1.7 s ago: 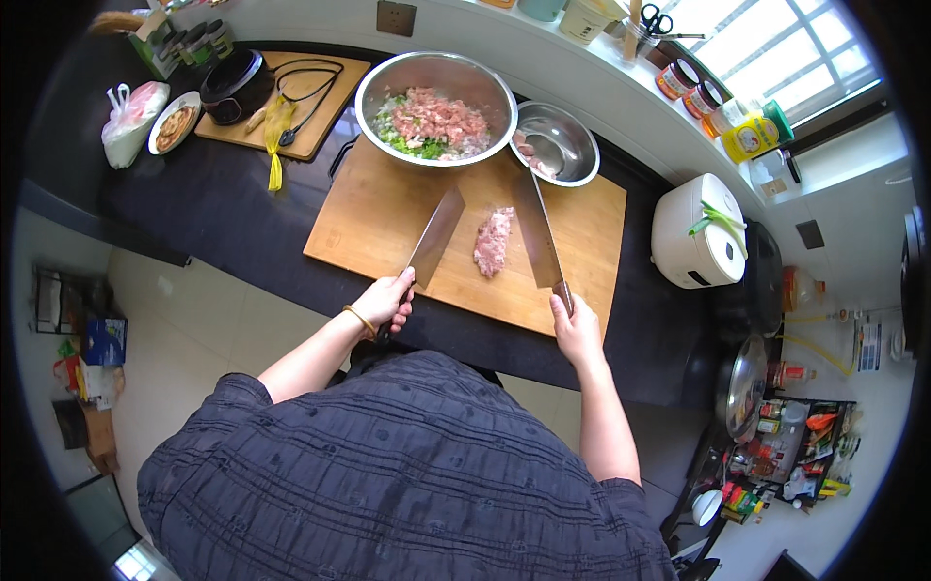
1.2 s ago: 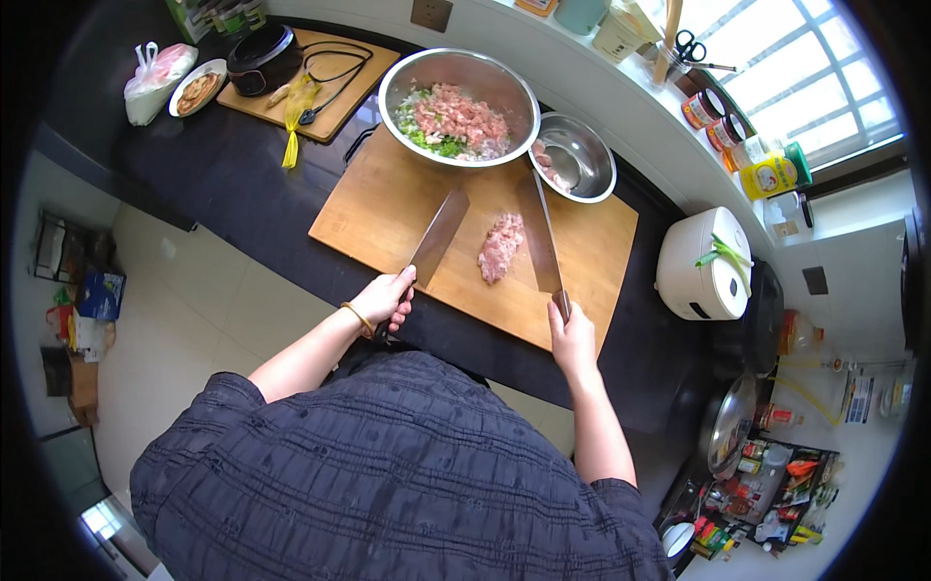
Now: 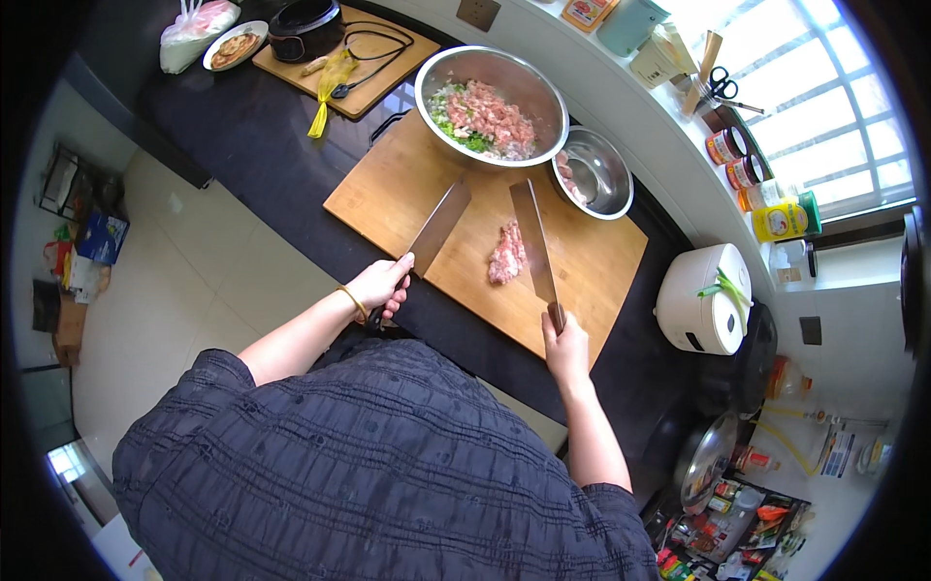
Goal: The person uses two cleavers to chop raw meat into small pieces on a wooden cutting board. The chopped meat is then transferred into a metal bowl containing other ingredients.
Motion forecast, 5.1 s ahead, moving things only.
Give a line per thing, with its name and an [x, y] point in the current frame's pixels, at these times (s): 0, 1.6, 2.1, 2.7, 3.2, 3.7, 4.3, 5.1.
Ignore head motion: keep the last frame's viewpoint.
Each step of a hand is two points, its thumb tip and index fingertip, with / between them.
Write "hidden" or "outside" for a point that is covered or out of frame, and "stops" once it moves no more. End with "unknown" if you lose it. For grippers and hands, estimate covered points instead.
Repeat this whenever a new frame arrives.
black-handled steel cleaver: [435, 234] hidden [432, 232] [431, 230] [464, 223] [482, 236] [493, 101] [473, 80]
wooden-handled dark cleaver: [535, 248] [513, 269] [542, 242] [560, 236] [581, 306] [510, 272] [559, 137] [590, 173]
portion of minced raw meat: [506, 253] [506, 253] [506, 253] [506, 253] [506, 253] [508, 242] [529, 110] [499, 120]
right hand: [540, 317]/[550, 324] [530, 324]/[544, 332] [550, 310]/[559, 319] [564, 298]/[571, 305] [573, 352]/[554, 370] [489, 305]/[469, 325] [543, 191]/[538, 212] [575, 231]/[561, 247]

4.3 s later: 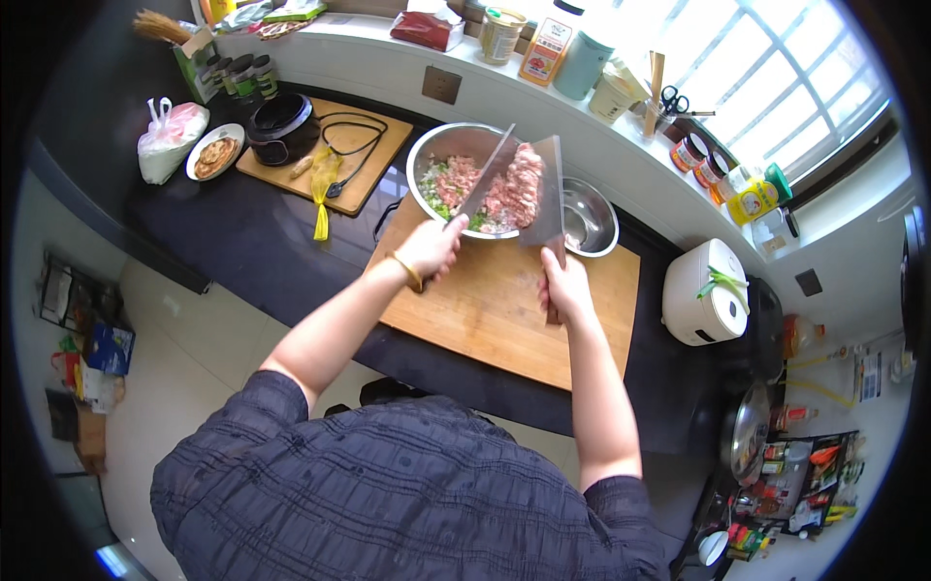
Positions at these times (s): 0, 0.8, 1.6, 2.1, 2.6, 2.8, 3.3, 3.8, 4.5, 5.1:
black-handled steel cleaver: [482, 182] [454, 156] [468, 297] [455, 281] [455, 265] [465, 256] stops
wooden-handled dark cleaver: [547, 202] [581, 229] [596, 327] [586, 302] [592, 303] [604, 313] [599, 324] [598, 336] [599, 341] [591, 346]
portion of minced raw meat: [518, 186] [493, 200] hidden hidden hidden hidden hidden hidden hidden hidden
left hand: [463, 221]/[453, 253] [436, 195]/[428, 224] [414, 323]/[396, 307] [398, 313]/[385, 296] [393, 294]/[389, 274] [407, 288]/[404, 268] [415, 246]/[414, 261] [389, 294]/[381, 293] [438, 190]/[431, 175] [453, 203]/[449, 194]
right hand: [544, 254]/[544, 272] [581, 283]/[572, 299] [604, 379]/[589, 395] [599, 356]/[589, 369] [601, 356]/[586, 363] [609, 365]/[594, 377] [604, 379]/[590, 389] [603, 391]/[591, 402] [600, 398]/[588, 408] [591, 404]/[582, 410]

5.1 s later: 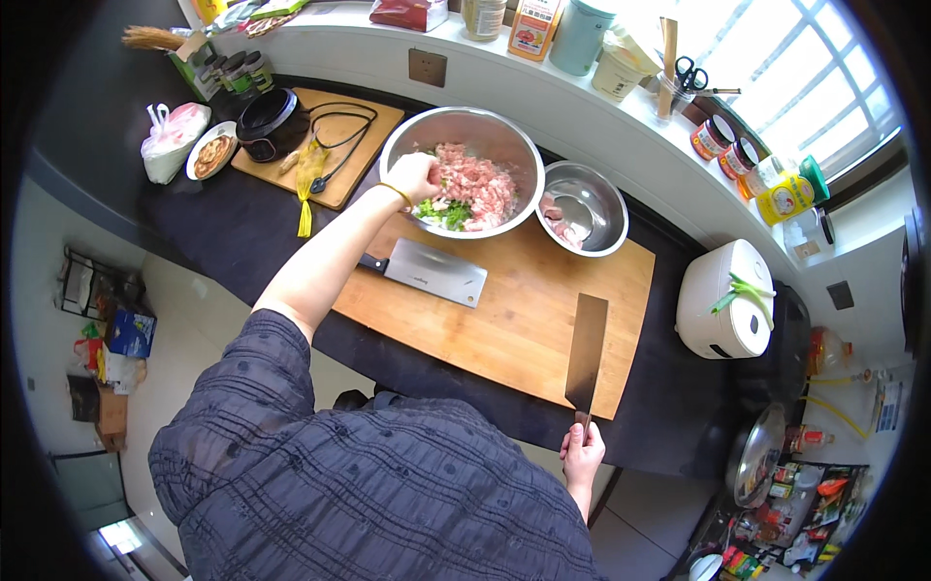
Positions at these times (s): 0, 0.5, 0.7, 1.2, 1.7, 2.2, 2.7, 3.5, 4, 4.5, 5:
wooden-handled dark cleaver: [586, 357] [585, 358] [589, 362] [605, 364] [607, 359] [612, 363] [618, 355] [625, 368] [600, 340] [579, 336] [586, 319]
handful of raw meat chunks: [559, 221] [559, 221] [555, 229] [557, 201] [560, 235] [573, 232] [560, 225] [583, 202] [548, 306] [552, 310] [542, 312]
left hand: [436, 195]/[432, 185] [569, 241]/[570, 228] [565, 245]/[558, 228] [571, 204]/[573, 204] [557, 235]/[564, 219] [570, 247]/[584, 225] [567, 223]/[571, 214] [590, 215]/[590, 207] [532, 319]/[543, 284] [533, 329]/[542, 317] [495, 333]/[498, 326]
right hand: [577, 423]/[570, 425] [578, 421]/[581, 423] [583, 425]/[583, 428] [603, 424]/[598, 430] [611, 417]/[608, 417] [618, 419]/[615, 423] [623, 413]/[618, 417] [626, 428]/[619, 428] [601, 402]/[600, 405] [577, 383]/[582, 388] [580, 366]/[583, 376]

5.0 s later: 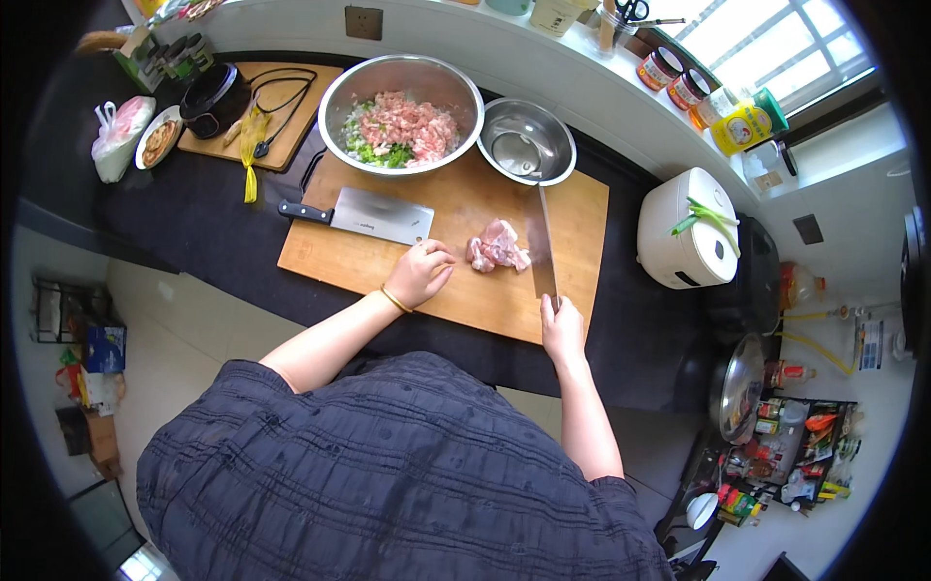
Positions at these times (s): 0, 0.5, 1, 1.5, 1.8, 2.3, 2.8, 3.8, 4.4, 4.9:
wooden-handled dark cleaver: [543, 250] [539, 255] [543, 270] [542, 273] [539, 269] [544, 273] [556, 284] [555, 291] [548, 306] [542, 311]
small piece of raw meat: hidden hidden hidden hidden hidden hidden hidden [511, 274] [516, 293] [519, 296]
left hand: [448, 270]/[451, 262] [446, 277]/[447, 270] [441, 277]/[442, 270] [440, 278]/[440, 273] [441, 277]/[441, 271] [447, 280]/[447, 273] [528, 277]/[527, 271] [503, 274]/[515, 269] [510, 296]/[516, 294] [510, 305]/[519, 299]
right hand: [541, 298]/[547, 309] [543, 299]/[549, 311] [547, 308]/[553, 323] [543, 316]/[549, 328] [541, 312]/[549, 323] [549, 314]/[554, 325] [565, 327]/[566, 344] [555, 338]/[555, 351] [548, 356]/[549, 365] [550, 362]/[555, 370]

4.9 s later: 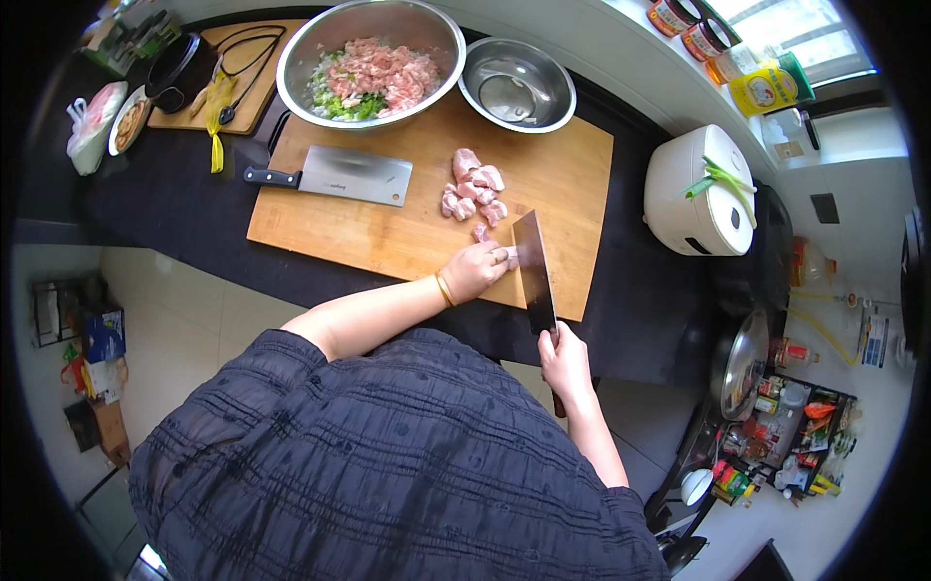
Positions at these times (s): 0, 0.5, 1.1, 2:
wooden-handled dark cleaver: [535, 276] [527, 260] [538, 234] [529, 266]
small piece of raw meat: [511, 259] [510, 254] [512, 240] [514, 247]
left hand: [501, 269]/[510, 262] [502, 267]/[509, 261] [510, 251]/[509, 245] [504, 262]/[514, 255]
right hand: [544, 333]/[549, 342] [538, 317]/[545, 322] [540, 282]/[543, 288] [547, 321]/[553, 325]

